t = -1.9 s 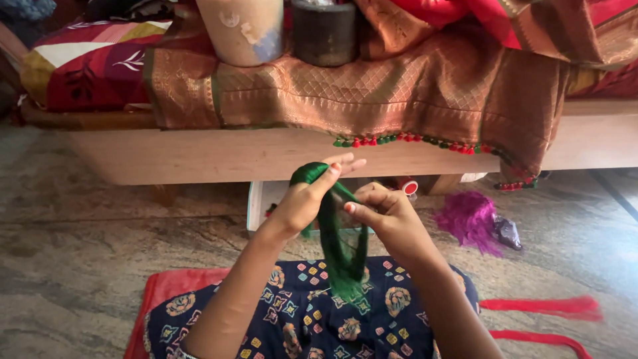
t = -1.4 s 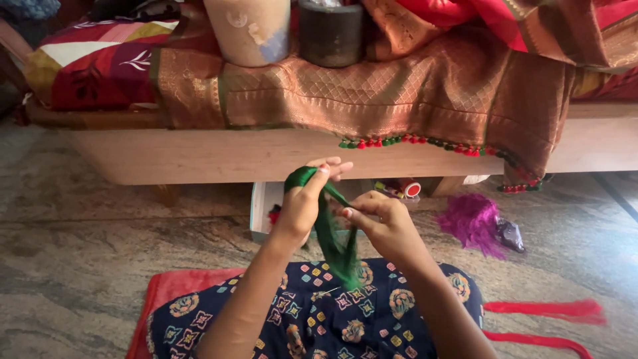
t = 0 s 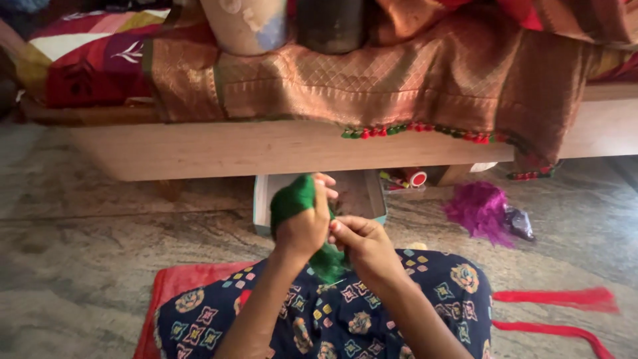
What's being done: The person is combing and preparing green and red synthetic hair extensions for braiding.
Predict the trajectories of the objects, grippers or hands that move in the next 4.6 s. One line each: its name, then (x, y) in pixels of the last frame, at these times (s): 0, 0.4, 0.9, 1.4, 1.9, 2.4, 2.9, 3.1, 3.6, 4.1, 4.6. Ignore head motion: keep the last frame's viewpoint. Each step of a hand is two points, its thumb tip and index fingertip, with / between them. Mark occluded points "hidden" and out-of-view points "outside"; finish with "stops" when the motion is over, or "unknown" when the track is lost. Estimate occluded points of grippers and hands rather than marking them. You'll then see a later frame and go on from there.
thick green fiber bundle: (301, 211) (253, 211) (264, 216) (311, 212) (319, 207) (322, 209) (320, 208) (317, 200) (311, 217) (296, 211) (284, 224)
left hand: (325, 182)/(335, 186) (263, 163)/(282, 172) (277, 174)/(293, 181) (331, 178)/(344, 186) (330, 165)/(355, 161) (332, 169)/(359, 170) (324, 166)/(349, 174) (323, 167)/(347, 174) (312, 169)/(336, 182) (328, 183)/(344, 194) (302, 188)/(314, 181)
right hand: (335, 228)/(326, 229) (342, 256)/(336, 260) (368, 278)/(363, 279) (352, 231)/(345, 212) (341, 217)/(339, 216) (339, 219)/(338, 217) (348, 211)/(347, 211) (348, 208)/(341, 201) (349, 235)/(343, 243) (360, 256)/(356, 251) (335, 239)/(328, 245)

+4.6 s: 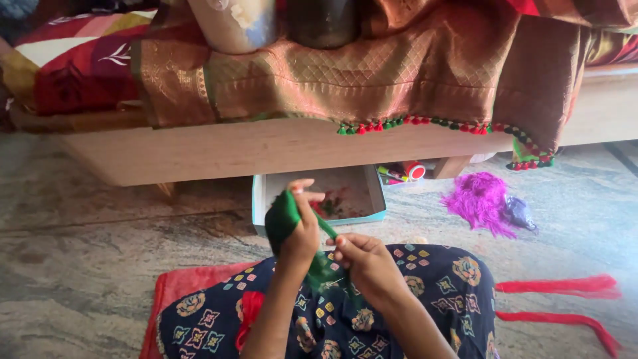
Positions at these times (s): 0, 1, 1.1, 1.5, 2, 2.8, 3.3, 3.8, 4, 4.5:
thick green fiber bundle: (287, 225) (318, 241) (321, 239) (322, 236) (312, 243) (316, 244) (295, 244) (298, 246) (298, 246) (360, 287)
left hand: (303, 188)/(316, 181) (342, 207)/(349, 208) (349, 209)/(356, 200) (357, 202)/(367, 175) (345, 211)/(354, 185) (349, 217)/(359, 196) (307, 209)/(322, 210) (307, 207)/(322, 214) (310, 207)/(325, 215) (348, 239)/(385, 260)
right hand: (339, 239)/(333, 245) (374, 240)/(365, 234) (374, 235)/(363, 229) (366, 223)/(356, 211) (347, 240)/(336, 245) (349, 243)/(333, 242) (340, 258)/(334, 265) (344, 256)/(338, 268) (345, 258)/(339, 269) (439, 212)/(438, 217)

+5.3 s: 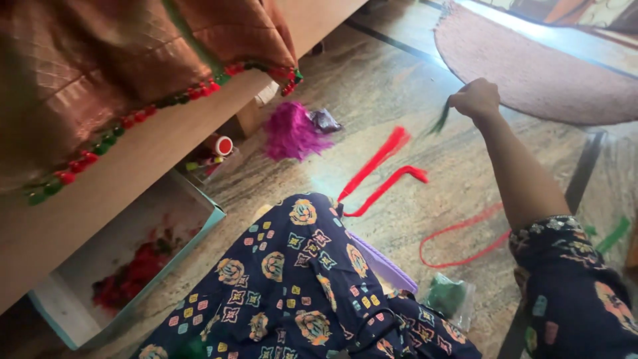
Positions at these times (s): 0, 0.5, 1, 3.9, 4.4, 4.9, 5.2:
thick green fiber bundle: hidden hidden (167, 347) hidden (216, 308) (136, 338) (111, 321)
thin green fiber strand: (441, 120) (434, 188) (431, 192) stops
right hand: (450, 102)/(456, 102) (420, 212)/(420, 214) (380, 209)/(381, 209) unknown

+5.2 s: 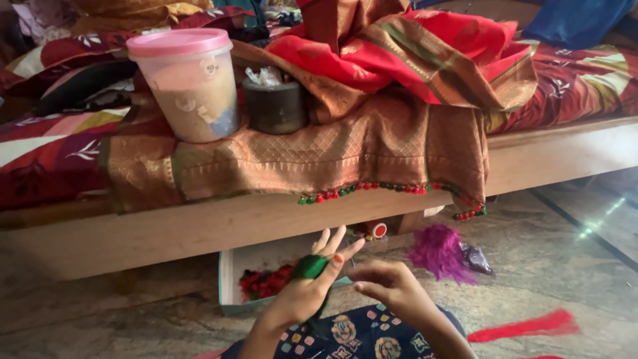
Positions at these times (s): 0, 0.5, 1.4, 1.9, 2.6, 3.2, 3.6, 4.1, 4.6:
thick green fiber bundle: (313, 274) (330, 278) (321, 277) (317, 281) (315, 287) (320, 282) (321, 281) (310, 284) (310, 293)
left hand: (337, 256)/(360, 243) (329, 235)/(353, 230) (316, 229)/(340, 228) (305, 229)/(328, 228) (299, 231)/(322, 235) (306, 231)/(329, 238) (308, 232)/(328, 236) (300, 235)/(324, 246) (312, 248)/(336, 266)
right hand: (359, 290)/(353, 279) (338, 275)/(338, 267) (338, 275)/(337, 272) (330, 277)/(326, 278) (326, 277)/(322, 280) (326, 283)/(324, 280) (329, 275)/(323, 271) (331, 297)/(324, 297) outside

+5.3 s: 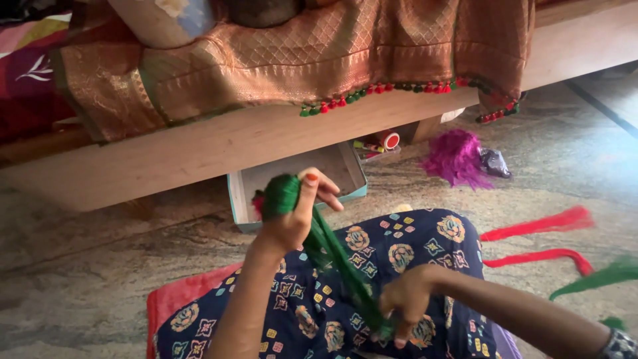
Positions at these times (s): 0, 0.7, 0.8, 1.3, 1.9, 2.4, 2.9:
thick green fiber bundle: (314, 227) (295, 220) (293, 216) (291, 214) (276, 224) (292, 219) (301, 219)
left hand: (311, 172)/(332, 191) (276, 162)/(299, 175) (272, 161)/(296, 173) (319, 177)/(330, 153) (270, 173)/(287, 166) (309, 177)/(323, 173) (326, 186)/(342, 186)
right hand: (399, 346)/(376, 324) (407, 351)/(387, 336) (403, 323)/(385, 315) (322, 218)/(315, 198) (340, 243)/(333, 248) (373, 238)/(371, 229) (334, 233)/(325, 236)

